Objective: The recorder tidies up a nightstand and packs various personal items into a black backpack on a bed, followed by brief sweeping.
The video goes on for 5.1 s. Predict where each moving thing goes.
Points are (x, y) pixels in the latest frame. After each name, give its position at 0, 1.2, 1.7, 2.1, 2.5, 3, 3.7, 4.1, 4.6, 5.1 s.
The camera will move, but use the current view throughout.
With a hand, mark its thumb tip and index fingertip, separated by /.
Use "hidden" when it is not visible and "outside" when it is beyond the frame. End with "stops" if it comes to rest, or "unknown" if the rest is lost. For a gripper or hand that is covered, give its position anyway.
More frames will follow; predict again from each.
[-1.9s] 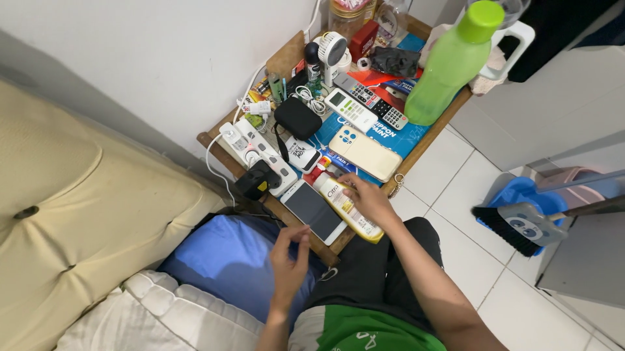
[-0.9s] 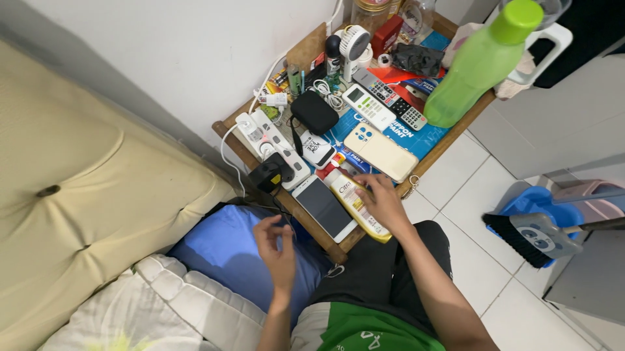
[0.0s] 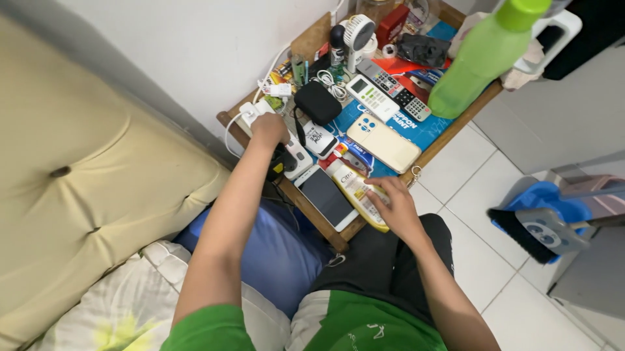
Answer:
white charger with cable: hidden hidden (248, 142) (246, 251) (421, 263) (354, 342) outside outside (400, 340) (433, 266)
left hand: (284, 143)/(278, 131) (278, 141)/(272, 141) (246, 141)/(253, 131) (251, 263)/(211, 251) (312, 286)/(302, 292) (304, 281)/(289, 286) (367, 328)/(346, 325) (350, 284)/(328, 288) (361, 288)/(351, 290) (396, 251)/(383, 264)
right hand: (367, 193)/(367, 182) (311, 164)/(302, 152) (311, 167)/(302, 155) (291, 267)/(257, 215) (388, 274)/(382, 239) (356, 335)/(342, 310) outside/(381, 327) outside/(378, 347) outside/(385, 349) (439, 285)/(420, 259)

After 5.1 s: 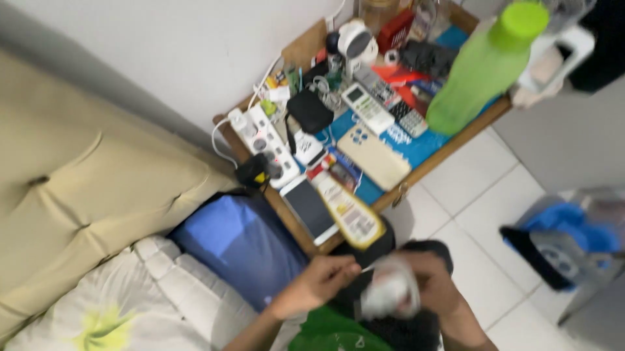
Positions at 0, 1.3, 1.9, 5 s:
white charger with cable: (387, 292) (368, 236) outside hidden
yellow and white lotion bottle: (349, 211) (349, 211) (351, 190) outside
left hand: (358, 270)/(345, 280) (346, 231)/(359, 224) outside unknown
right hand: (391, 311)/(376, 282) (382, 242)/(368, 229) (331, 186)/(347, 168) outside

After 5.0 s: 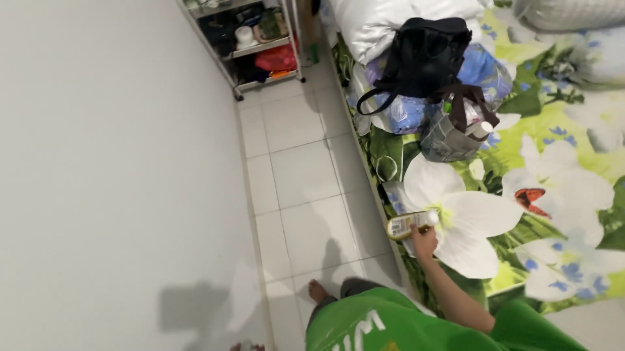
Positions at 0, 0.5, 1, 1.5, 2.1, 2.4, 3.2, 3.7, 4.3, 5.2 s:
white charger with cable: hidden (263, 181) (315, 105) (334, 19) (420, 70) (452, 88) (449, 133) (460, 106) (422, 23) outside
yellow and white lotion bottle: (411, 224) (428, 177) (459, 73) (479, 84) (525, 72) (530, 78) (513, 74) (515, 84) (486, 99) (485, 108)
black backpack: (423, 59) (423, 59) (423, 59) (423, 59) (423, 59) (423, 59) (423, 59) (423, 59) (423, 59) (414, 88)
grey tote bag with brown handles: (456, 130) (456, 130) (456, 130) (456, 130) (456, 130) (456, 130) (460, 120) (469, 107) (463, 118) (470, 127)
right hand: (411, 221)/(421, 223) (433, 178)/(438, 185) (467, 82)/(471, 86) (479, 94)/(484, 102) (523, 86)/(528, 96) (526, 92)/(531, 102) (500, 93)/(517, 91) (500, 102)/(518, 99) (484, 118)/(493, 114) (460, 77)/(456, 73)

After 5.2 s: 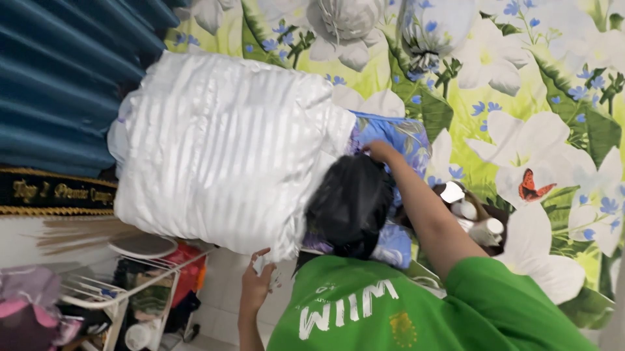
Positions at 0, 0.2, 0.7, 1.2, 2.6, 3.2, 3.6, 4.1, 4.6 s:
white charger with cable: (262, 266) (231, 258) (257, 216) (250, 224) (294, 215) (311, 217) (316, 216) (345, 198) (351, 186)
black backpack: (350, 204) (356, 211) (351, 210) (350, 204) (346, 189) (346, 189) (346, 189) (346, 189) (349, 199)
left hand: (272, 265)/(270, 251) (241, 254)/(239, 242) (263, 214)/(263, 202) (258, 222)/(258, 212) (297, 210)/(302, 206) (300, 203)/(323, 215) (301, 202)/(326, 213) (307, 194)/(325, 212) (333, 203)/(329, 188)
right hand: (370, 156)/(360, 153) (369, 165)/(363, 163) (355, 164)/(365, 164) (364, 148)/(364, 145) (305, 234)/(306, 188) (301, 231)/(310, 203) (313, 212)/(311, 202) (355, 183)/(343, 182) (356, 177)/(353, 173)

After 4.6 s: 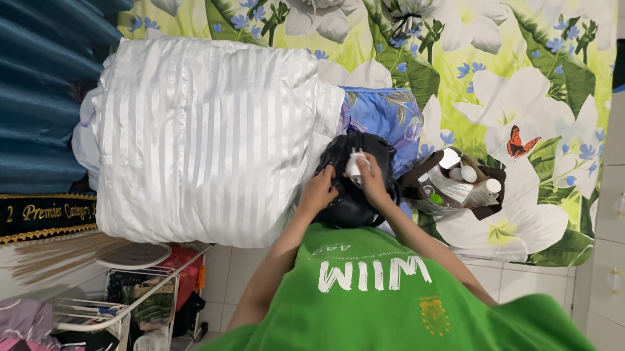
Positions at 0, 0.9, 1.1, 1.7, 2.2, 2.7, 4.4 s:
white charger with cable: (355, 167) (390, 181) (390, 181) (382, 178) (357, 170) (351, 169) hidden
left hand: (339, 187)/(333, 172) (325, 178)/(317, 172) (346, 195)/(338, 185) (350, 217)/(364, 205) (350, 205)/(358, 198) (360, 210)/(359, 190) (314, 211)/(310, 198)
right hand: (360, 157)/(355, 153) (400, 170)/(390, 169) (399, 170)/(388, 171) (388, 169)/(380, 166) (355, 161)/(359, 159) (348, 165)/(358, 158) (331, 173)/(334, 168)

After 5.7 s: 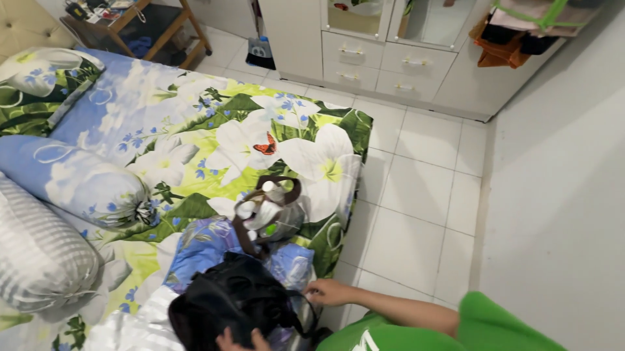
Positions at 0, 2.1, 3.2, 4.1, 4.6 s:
black backpack: (237, 304) (237, 273) hidden hidden hidden
left hand: (252, 324)/(224, 330) (369, 149)/(369, 158) (227, 80)/(228, 88) (153, 60)/(154, 64) (175, 28)/(176, 32)
right hand: (311, 299)/(303, 293) (390, 46)/(389, 54) (275, 48)/(277, 51) outside outside

